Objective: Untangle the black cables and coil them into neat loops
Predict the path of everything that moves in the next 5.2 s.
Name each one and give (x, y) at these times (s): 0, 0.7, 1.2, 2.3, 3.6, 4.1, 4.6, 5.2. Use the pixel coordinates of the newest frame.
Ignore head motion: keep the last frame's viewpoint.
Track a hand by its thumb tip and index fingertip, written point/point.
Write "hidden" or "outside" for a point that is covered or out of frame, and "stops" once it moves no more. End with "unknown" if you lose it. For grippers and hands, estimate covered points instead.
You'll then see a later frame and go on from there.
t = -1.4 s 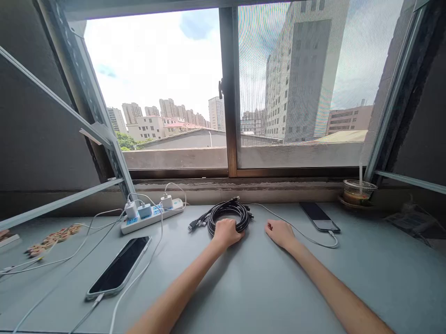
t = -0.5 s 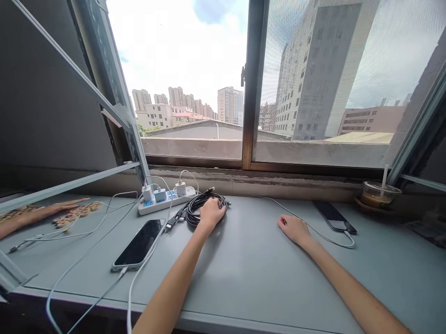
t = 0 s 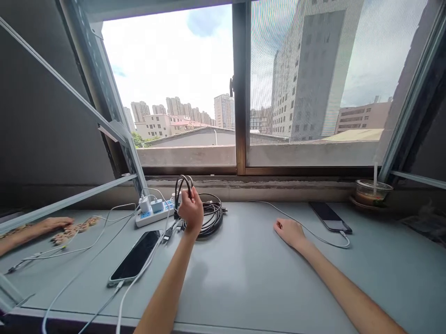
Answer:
black HDMI cable: (184, 197) (223, 168) (233, 159) (251, 176) (250, 162) (257, 175) (256, 162) (256, 172)
left hand: (192, 191)/(193, 195) (243, 148)/(234, 158) (225, 144)/(216, 154) (237, 152)/(228, 150) (229, 139)/(234, 153) (251, 163)/(239, 144) (234, 152)/(235, 165) (241, 160)/(237, 172)
right hand: (274, 224)/(280, 230) (274, 177)/(246, 183) (264, 132)/(258, 152) (273, 145)/(272, 139) (248, 161)/(253, 142) (263, 152)/(259, 147) (268, 149)/(268, 138) (262, 151)/(256, 139)

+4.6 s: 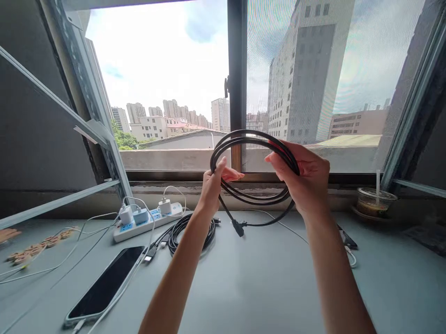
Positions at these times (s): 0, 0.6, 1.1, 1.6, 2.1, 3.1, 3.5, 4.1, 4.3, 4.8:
black HDMI cable: (254, 172) (255, 183) (256, 176) (253, 165) (239, 170) (242, 187) (238, 189) (240, 181) (246, 182) (252, 191)
left hand: (228, 159)/(229, 174) (237, 168)/(231, 182) unknown
right hand: (268, 157)/(268, 144) (261, 159)/(254, 144) (251, 180)/(236, 180) (275, 159)/(276, 133) (247, 165)/(265, 130) (260, 158)/(261, 148) (253, 163)/(262, 136) (251, 163)/(265, 174) (252, 165)/(263, 179) (289, 145)/(265, 143)

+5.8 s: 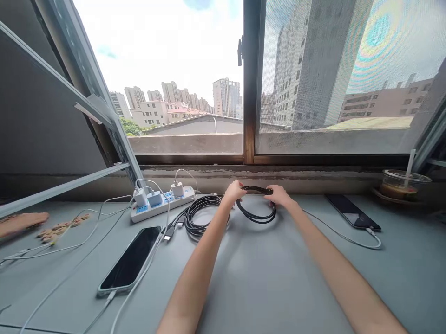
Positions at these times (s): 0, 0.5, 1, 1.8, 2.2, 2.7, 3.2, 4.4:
black HDMI cable: (256, 204) (263, 210) stops
black HDMI cable: (205, 215) (205, 215) (205, 215) (209, 212) (207, 214) (208, 207) (212, 159) (294, 134)
left hand: (247, 193)/(243, 187) (220, 182)/(219, 183) (223, 184)/(219, 187) (227, 196)/(219, 199) (228, 197)/(220, 199) (214, 184)/(210, 189) (200, 130)/(209, 143) (257, 119)/(245, 122)
right hand: (262, 194)/(266, 194) (270, 195)/(274, 195) (276, 174)/(275, 175) (297, 142)/(292, 146) (314, 132)/(308, 137) (315, 130)/(310, 135) (274, 154)/(271, 163) (273, 132)/(255, 144)

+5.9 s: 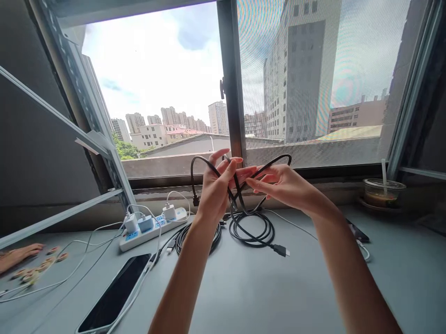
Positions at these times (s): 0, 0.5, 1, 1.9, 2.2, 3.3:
black HDMI cable: (240, 190) (217, 173) (239, 165) (242, 192) (241, 189) (257, 189)
left hand: (243, 161)/(231, 151) (214, 150)/(201, 145) (186, 149)/(176, 146) (216, 161)/(231, 181) (239, 166)/(245, 170) (247, 162)/(241, 173)
right hand: (244, 182)/(240, 185) (276, 139)/(274, 163) (333, 126)/(316, 139) (271, 157)/(260, 145) (243, 186)/(245, 151) (259, 162)/(259, 163)

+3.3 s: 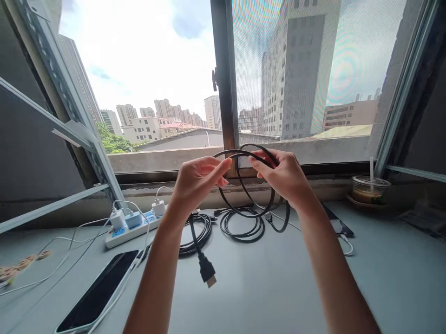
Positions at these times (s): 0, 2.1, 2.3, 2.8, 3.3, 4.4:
black HDMI cable: (244, 187) (253, 178) (252, 176) (258, 182) (245, 165) (238, 182)
right hand: (247, 159)/(247, 161) (245, 163)/(244, 132) (247, 157)/(248, 133) (253, 150)/(251, 132) (256, 150)/(250, 134) (239, 160)/(251, 165)

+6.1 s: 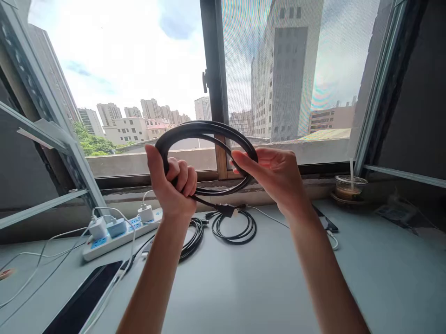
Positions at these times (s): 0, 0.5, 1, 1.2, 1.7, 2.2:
black HDMI cable: (207, 160) (216, 161) (228, 162) (223, 163) (225, 183) (229, 198)
left hand: (148, 137)/(168, 185) (168, 139)/(182, 184) (180, 142)/(190, 185) (180, 145)/(189, 183) (204, 155)/(198, 182) (214, 195)/(214, 182)
right hand: (230, 156)/(234, 165) (236, 158)/(236, 164) (237, 149)/(235, 160) (226, 157)/(227, 146) (231, 169)/(235, 145) (240, 184)/(234, 172)

